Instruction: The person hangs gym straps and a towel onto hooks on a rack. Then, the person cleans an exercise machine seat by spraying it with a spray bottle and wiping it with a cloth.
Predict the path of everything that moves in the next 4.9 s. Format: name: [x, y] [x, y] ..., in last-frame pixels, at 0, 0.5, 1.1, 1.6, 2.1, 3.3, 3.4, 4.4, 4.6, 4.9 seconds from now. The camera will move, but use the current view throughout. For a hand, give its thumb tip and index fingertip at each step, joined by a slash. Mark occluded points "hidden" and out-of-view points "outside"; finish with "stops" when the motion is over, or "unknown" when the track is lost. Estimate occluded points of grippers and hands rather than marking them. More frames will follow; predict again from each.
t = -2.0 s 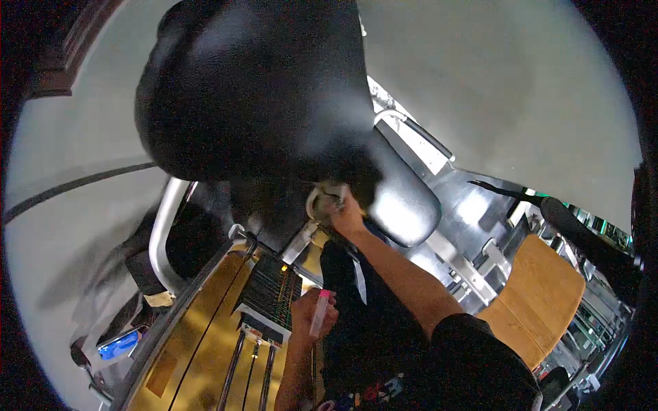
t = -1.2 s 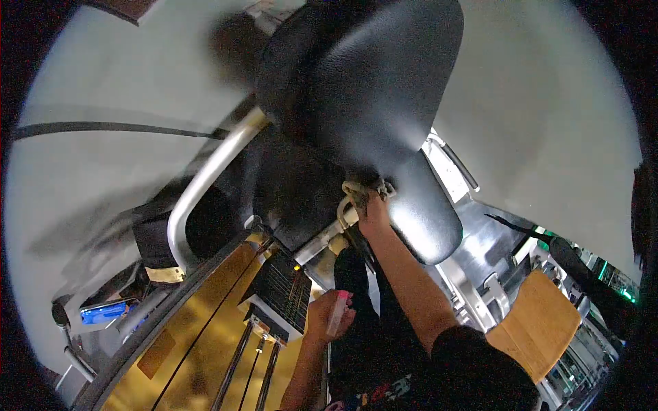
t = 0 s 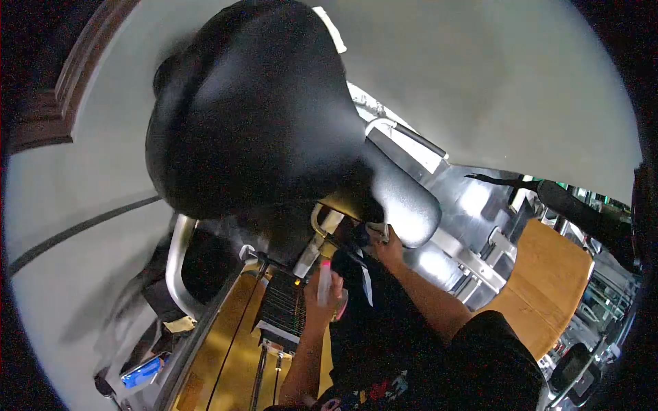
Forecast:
clear spray bottle with pink nozzle: [326, 286] [348, 231] [354, 226] [350, 245] [352, 262] [348, 265] [343, 267] [333, 289] [334, 297] [334, 298]
grey cleaning cloth: [376, 233] [382, 222] [384, 195] [364, 151] [345, 114] [333, 130] [326, 138] [356, 179] [373, 135] [254, 96]
left hand: [337, 284]/[336, 281] [366, 223]/[358, 229] [373, 217]/[363, 219] [368, 238]/[360, 236] [366, 255]/[358, 251] [366, 257]/[361, 254] [362, 259]/[358, 256] [345, 280]/[342, 279] [348, 289]/[342, 286] [347, 292]/[342, 286]
right hand: [374, 237]/[377, 225] [383, 228]/[392, 213] [381, 200]/[383, 189] [357, 160]/[364, 147] [341, 121]/[353, 93] [336, 136]/[349, 113] [324, 147]/[337, 117] [345, 186]/[354, 170] [362, 132]/[373, 120] [242, 87]/[237, 51]

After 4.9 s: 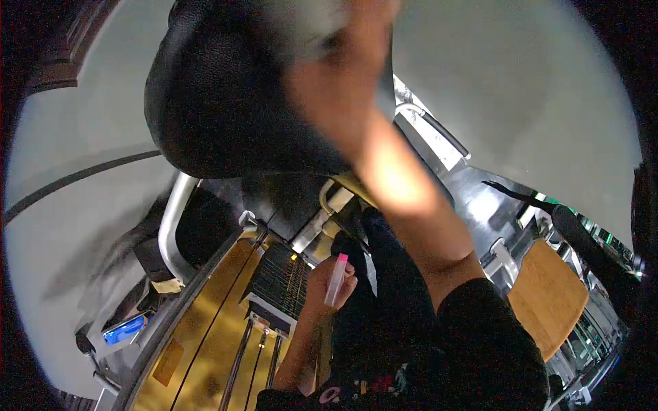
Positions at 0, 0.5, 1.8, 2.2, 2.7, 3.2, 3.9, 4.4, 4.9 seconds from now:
clear spray bottle with pink nozzle: [336, 282] [320, 283] [340, 257] [367, 256] [349, 255] [331, 266] [393, 234] [410, 212] [402, 217]
grey cleaning cloth: [303, 26] [370, 65] [386, 184] [423, 98] [392, 233] [355, 274] [397, 249] [413, 226] [407, 132]
left hand: [352, 277]/[347, 270] [329, 274]/[329, 271] [357, 253]/[351, 257] [381, 253]/[374, 251] [361, 250]/[357, 252] [344, 261]/[338, 259] [410, 229]/[386, 213] [423, 208]/[404, 195] [414, 211]/[396, 196]
right hand: [288, 16]/outside [350, 70]/[372, 39] [384, 178]/[380, 174] [424, 97]/[418, 91] [393, 231]/[391, 226] [352, 273]/[349, 264] [391, 253]/[389, 243] [410, 226]/[407, 218] [411, 140]/[412, 122]

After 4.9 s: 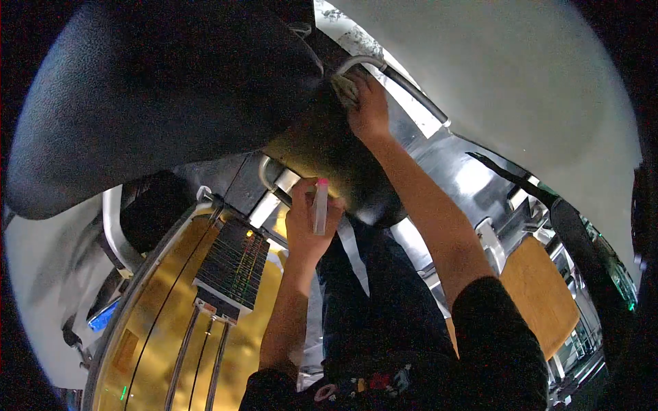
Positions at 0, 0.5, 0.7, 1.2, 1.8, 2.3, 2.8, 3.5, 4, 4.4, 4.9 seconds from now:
clear spray bottle with pink nozzle: [321, 209] [309, 230] [306, 234] [306, 230] [295, 262] [285, 280] [274, 285] [273, 299] [282, 308] [273, 294] [271, 271]
grey cleaning cloth: [347, 89] [324, 118] [315, 110] [318, 103] [334, 102] [309, 125] [295, 132] [291, 178] [294, 181] [311, 242] [316, 261]
left hand: [341, 201]/[314, 180] [323, 220]/[305, 199] [322, 226]/[301, 203] [320, 223]/[299, 198] [310, 256]/[290, 234] [297, 276]/[278, 256] [285, 281]/[265, 264] [282, 291]/[265, 276] [294, 300]/[276, 284] [284, 287]/[269, 273] [284, 263]/[284, 261]
right hand: [353, 101]/[352, 76] [338, 124]/[316, 110] [325, 114]/[314, 98] [331, 105]/[325, 100] [333, 115]/[329, 89] [295, 149]/[310, 105] [296, 147]/[287, 126] [302, 187]/[290, 181] [297, 188]/[299, 181] [305, 245]/[309, 238] [317, 243]/[308, 244]

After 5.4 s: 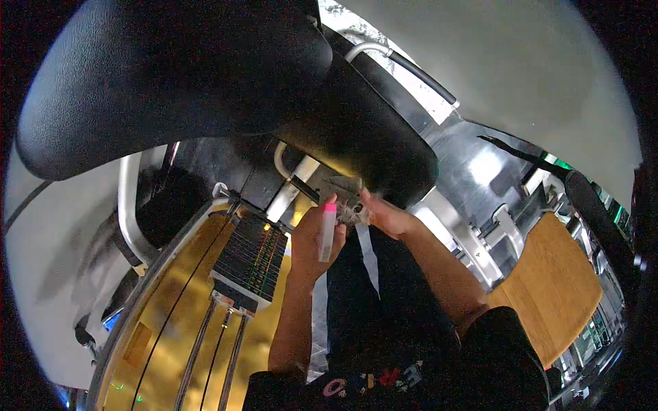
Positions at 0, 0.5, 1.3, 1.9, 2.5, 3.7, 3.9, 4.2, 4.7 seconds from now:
clear spray bottle with pink nozzle: [327, 234] [327, 223] [339, 203] [357, 222] [381, 212] [346, 220] [329, 225] [328, 225] [316, 242]
grey cleaning cloth: [347, 200] [357, 196] [391, 207] [389, 223] [417, 234] [420, 237] [412, 218] [387, 137] [342, 134]
left hand: [341, 227]/[333, 199] [348, 219]/[347, 205] [353, 190]/[350, 197] [367, 207]/[366, 216] [396, 210]/[388, 211] [362, 208]/[355, 212] [337, 212]/[334, 212] [339, 214]/[335, 215] [329, 234]/[322, 234]
right hand: [364, 188]/[336, 193] [369, 210]/[344, 185] [389, 211]/[387, 198] [387, 229]/[385, 215] [415, 239]/[418, 217] [420, 239]/[424, 226] [413, 221]/[418, 206] [388, 152]/[392, 130] [351, 134]/[338, 121]

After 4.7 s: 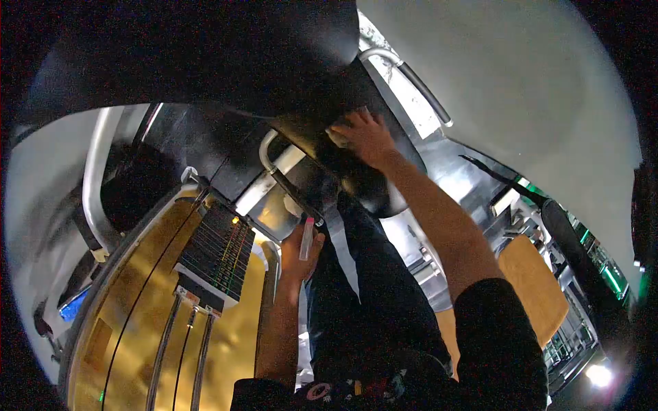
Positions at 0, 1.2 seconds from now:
grey cleaning cloth: [343, 133] [329, 154]
right hand: [353, 134]/[342, 118] [338, 167]/[317, 163]

